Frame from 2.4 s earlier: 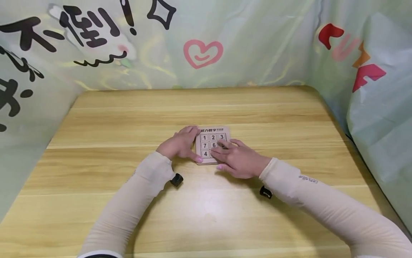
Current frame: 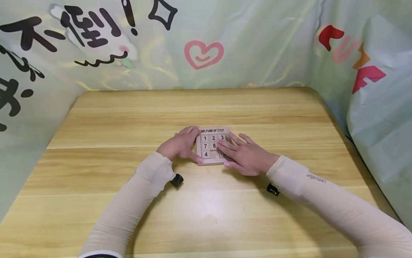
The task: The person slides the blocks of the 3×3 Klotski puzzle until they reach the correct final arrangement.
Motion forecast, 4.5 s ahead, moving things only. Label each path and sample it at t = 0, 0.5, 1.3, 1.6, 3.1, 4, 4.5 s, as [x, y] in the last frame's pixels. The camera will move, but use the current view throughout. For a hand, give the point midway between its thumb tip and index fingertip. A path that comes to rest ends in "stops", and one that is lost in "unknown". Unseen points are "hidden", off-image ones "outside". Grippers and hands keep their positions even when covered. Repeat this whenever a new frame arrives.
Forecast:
number 5 puzzle tile: hidden [214, 154] [205, 154] stops
number 6 puzzle tile: [223, 145] [223, 145] [223, 145] [224, 154] hidden hidden hidden
number 8 puzzle tile: [214, 145] [214, 146] [214, 146] [214, 146] hidden hidden [223, 146]
right hand: [224, 155] [219, 163] [222, 156] [226, 163] [208, 159] [211, 157] [224, 157]

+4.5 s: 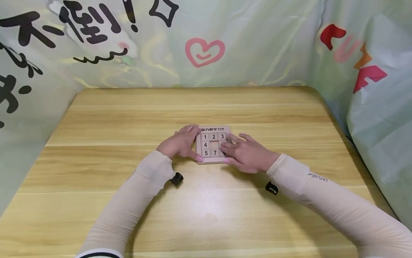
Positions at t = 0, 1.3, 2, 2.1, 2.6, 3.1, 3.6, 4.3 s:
number 4 puzzle tile: [205, 145] [205, 145] [205, 145] [205, 145] [214, 144] [214, 146] stops
number 5 puzzle tile: [206, 153] [206, 153] [206, 153] [206, 153] [206, 153] [206, 145] [206, 144] [209, 145]
number 8 puzzle tile: [223, 145] [214, 145] [215, 153] [215, 152] [215, 153] [211, 153] [206, 153] [206, 153]
right hand: [225, 156] [224, 161] [219, 160] [218, 160] [218, 153] [210, 154] [209, 159] [214, 152]

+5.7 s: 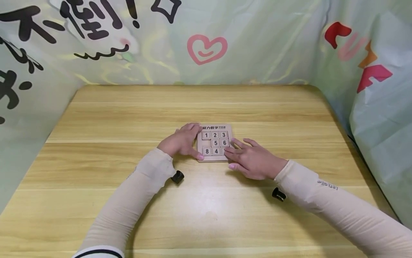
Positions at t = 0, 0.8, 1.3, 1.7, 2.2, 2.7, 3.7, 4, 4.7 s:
number 4 puzzle tile: [216, 151] [216, 151] [213, 152] [211, 152] [207, 152] [207, 152] [207, 152] [207, 143] [207, 143]
number 5 puzzle tile: [216, 143] [216, 143] [216, 143] [216, 143] [216, 151] hidden hidden hidden [207, 152]
number 8 puzzle tile: [207, 151] [207, 151] [207, 144] [211, 142] stops

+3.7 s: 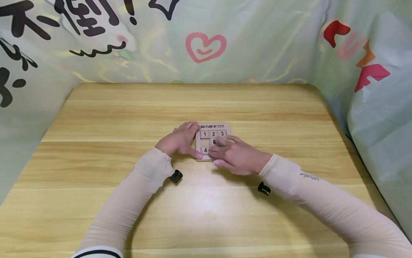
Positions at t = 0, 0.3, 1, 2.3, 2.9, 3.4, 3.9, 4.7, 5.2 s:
number 4 puzzle tile: [205, 150] [205, 142] stops
number 7 puzzle tile: hidden hidden [223, 149] [215, 144] stops
number 8 puzzle tile: [214, 142] [214, 142] [214, 142] [223, 142] hidden hidden [223, 142] [223, 142] [224, 148]
right hand: [215, 157] [213, 149] [222, 156] [227, 152] [216, 159] [221, 150] [216, 153] [224, 159] [230, 155]

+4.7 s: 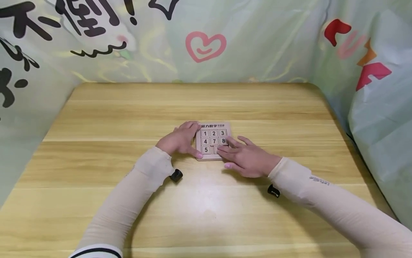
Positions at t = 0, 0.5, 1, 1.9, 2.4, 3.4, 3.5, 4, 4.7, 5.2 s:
number 6 puzzle tile: [221, 150] [215, 144] stops
number 7 puzzle tile: [214, 141] [214, 141] [220, 141] [222, 141] stops
number 8 puzzle tile: [223, 141] [224, 148] [225, 149] [220, 149] [217, 149] stops
right hand: [224, 159] [230, 154] [226, 149] [214, 157] [218, 158] [224, 155] [224, 152] [222, 153] [221, 154] [226, 153]

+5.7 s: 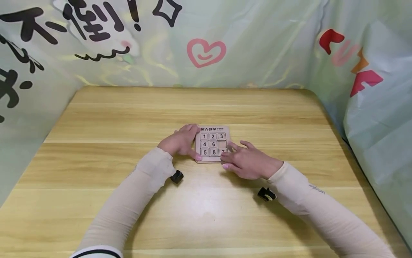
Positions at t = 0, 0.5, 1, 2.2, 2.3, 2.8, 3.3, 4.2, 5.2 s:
number 4 puzzle tile: [205, 144] [205, 144] [205, 144] [206, 152] [206, 152] [206, 152] [206, 152] [215, 152] hidden
number 5 puzzle tile: [205, 153] [205, 153] [205, 153] hidden hidden [215, 151] [215, 144] [215, 144] hidden
number 6 puzzle tile: [214, 144] [217, 144] [223, 144] [223, 144] [223, 144] [223, 144] [223, 144] [223, 144] hidden
number 8 puzzle tile: [214, 153] [214, 153] [216, 152] [212, 143] stops
right hand: [224, 162] [221, 151] [215, 159] [209, 158] [212, 156] [215, 155] [211, 157] [220, 158] [211, 154]

